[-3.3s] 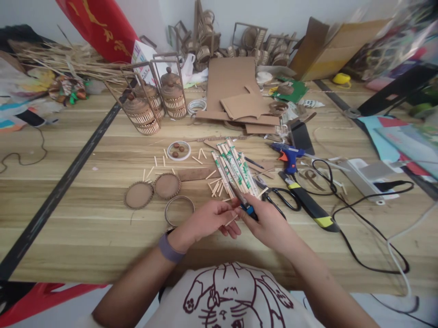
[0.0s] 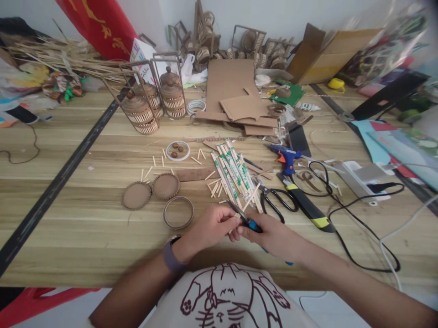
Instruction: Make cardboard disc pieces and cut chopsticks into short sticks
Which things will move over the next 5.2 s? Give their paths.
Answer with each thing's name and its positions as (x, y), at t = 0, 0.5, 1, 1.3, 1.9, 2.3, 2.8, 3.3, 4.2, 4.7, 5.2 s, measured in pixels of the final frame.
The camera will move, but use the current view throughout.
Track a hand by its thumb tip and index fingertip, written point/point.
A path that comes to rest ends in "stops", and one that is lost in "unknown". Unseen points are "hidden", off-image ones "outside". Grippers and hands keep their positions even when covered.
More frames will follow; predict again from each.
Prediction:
blue-handled cutting pliers: (253, 225) (253, 225) (253, 226) (254, 227) (256, 224) (266, 208) (251, 208) (271, 203) (245, 217) (239, 214) (235, 212)
bunch of bare chopstick pieces: (242, 208) (243, 208) (244, 208) (244, 209) (241, 198) (236, 207) (235, 210) (239, 208) (230, 224) (226, 213) (228, 214)
left hand: (241, 220)/(239, 233) (240, 218)/(237, 232) (242, 217)/(239, 230) (241, 218)/(238, 231) (235, 207)/(233, 221) (234, 208)/(231, 219) (230, 213)/(228, 219) (234, 204)/(230, 216) (243, 223)/(236, 234) (235, 205)/(232, 213) (239, 208)/(239, 213)
right hand: (237, 228)/(237, 238) (236, 228)/(236, 239) (241, 232)/(236, 239) (240, 229)/(243, 236) (243, 226)/(239, 229) (255, 203)/(251, 194) (242, 208)/(244, 206) (252, 202)/(253, 206) (240, 222)/(225, 208) (227, 219)/(230, 195) (226, 218)/(228, 194)

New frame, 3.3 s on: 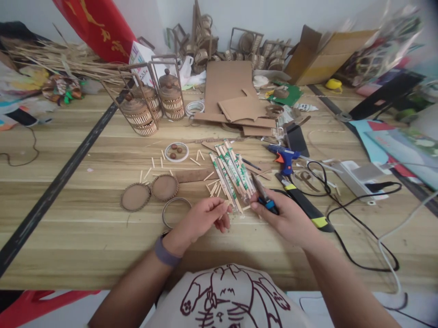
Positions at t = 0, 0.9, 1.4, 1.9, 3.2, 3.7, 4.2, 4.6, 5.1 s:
blue-handled cutting pliers: (268, 203) (244, 217) (237, 214) (234, 213) (254, 223) (251, 223) stops
bunch of bare chopstick pieces: (237, 209) (229, 225) (224, 213) (226, 215) (230, 219) stops
left hand: (232, 205)/(228, 217) (241, 223)/(234, 235) (233, 205)/(230, 213) (237, 208)/(237, 214) (240, 217)/(236, 227) (240, 219)/(236, 232) (241, 220)/(237, 234) (241, 221)/(236, 234) (239, 222)/(235, 241)
right hand: (249, 202)/(251, 206) (238, 222)/(224, 209) (225, 220)/(228, 195) (224, 219)/(226, 195) (238, 228)/(235, 234) (234, 230)/(235, 238) stops

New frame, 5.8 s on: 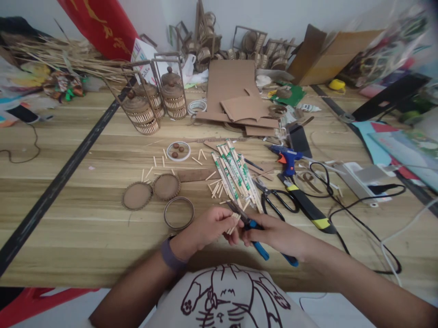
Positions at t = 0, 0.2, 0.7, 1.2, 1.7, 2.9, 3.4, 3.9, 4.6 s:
blue-handled cutting pliers: (253, 227) (253, 227) (253, 228) (253, 226) (260, 209) (249, 209) (244, 216) (250, 211) (254, 207)
bunch of bare chopstick pieces: (233, 223) (232, 223) (233, 224) (233, 221) (237, 217) (230, 215) (226, 212) (225, 209) (215, 198)
left hand: (244, 218)/(241, 229) (244, 219)/(241, 229) (244, 219)/(240, 231) (241, 216)/(238, 229) (237, 218)/(235, 229) (241, 212)/(236, 222) (238, 207)/(235, 215) (234, 203)/(230, 213) (221, 191)/(224, 195)
right hand: (245, 236)/(240, 239) (246, 237)/(240, 239) (242, 235)/(243, 240) (237, 231)/(236, 237) (250, 209)/(246, 200) (236, 216)/(234, 196) (229, 220)/(230, 193) (233, 215)/(235, 193) (238, 208)/(239, 191)

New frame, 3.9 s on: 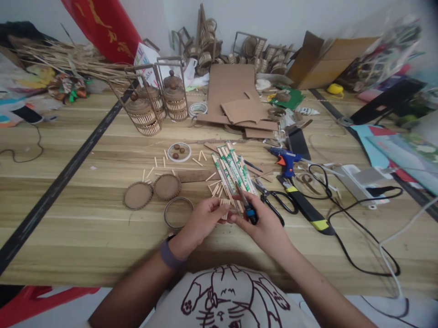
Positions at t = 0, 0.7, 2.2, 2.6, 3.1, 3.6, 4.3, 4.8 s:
blue-handled cutting pliers: (250, 211) (253, 208) (254, 228) (255, 234) (259, 233) (333, 237) outside hidden
bunch of bare chopstick pieces: (224, 210) (215, 198) hidden hidden hidden hidden hidden hidden
pair of wooden chopsticks: hidden hidden (218, 201) (217, 201) (214, 203) (173, 185) (189, 199) (180, 203)
clear and green chopstick wrapper: hidden hidden (220, 204) (220, 204) (223, 211) (278, 209) outside outside
left hand: (233, 204)/(230, 213) (221, 191)/(224, 196) (206, 180)/(211, 185) (213, 185)/(217, 194) (201, 183)/(206, 185) (152, 174)/(154, 168) (166, 181)/(170, 174) (152, 185)/(155, 181)
right hand: (232, 215)/(235, 193) (237, 209)/(239, 192) (242, 227)/(241, 233) (239, 226)/(243, 236) (241, 226)/(244, 235) (308, 219)/(306, 229) outside unknown

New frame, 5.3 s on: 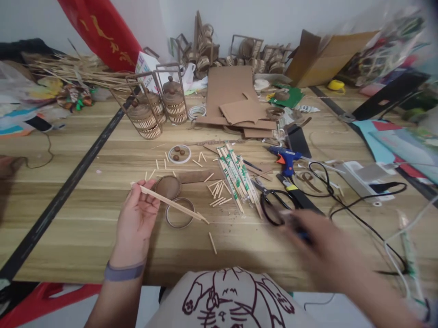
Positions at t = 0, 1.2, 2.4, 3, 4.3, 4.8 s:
blue-handled cutting pliers: hidden (241, 201) (241, 191) (234, 201) stops
pair of wooden chopsticks: (171, 202) (213, 182) (229, 177) (207, 169) (206, 169) (213, 173)
left hand: (137, 186)/(142, 183) (211, 163)/(211, 170) (231, 198)/(228, 210) (219, 186)/(222, 193) (219, 186)/(221, 194) (224, 191)/(226, 200)

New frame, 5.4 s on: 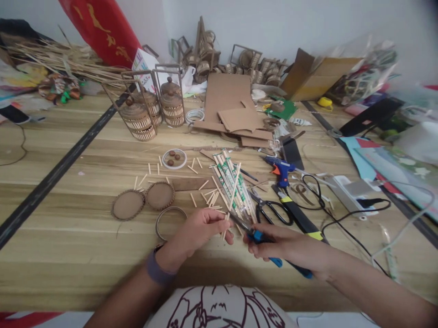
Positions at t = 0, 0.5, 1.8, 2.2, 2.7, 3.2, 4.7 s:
blue-handled cutting pliers: (259, 238) (249, 235) (248, 234) (247, 235) (248, 233) (248, 234) (237, 216)
pair of wooden chopsticks: (232, 200) (238, 207) (240, 207) (241, 208) (240, 208) (240, 209) (260, 205)
left hand: (232, 223)/(232, 238) (236, 230)/(234, 247) (238, 232)/(234, 251) (237, 232)/(231, 251) (237, 229)/(230, 246) (237, 228)/(235, 238) (216, 218)/(217, 223)
right hand: (249, 251)/(245, 245) (244, 250)/(233, 248) (248, 253)/(236, 248) (249, 249)/(239, 247) (248, 251)/(239, 243) (248, 252)/(239, 243) (233, 214)/(234, 211)

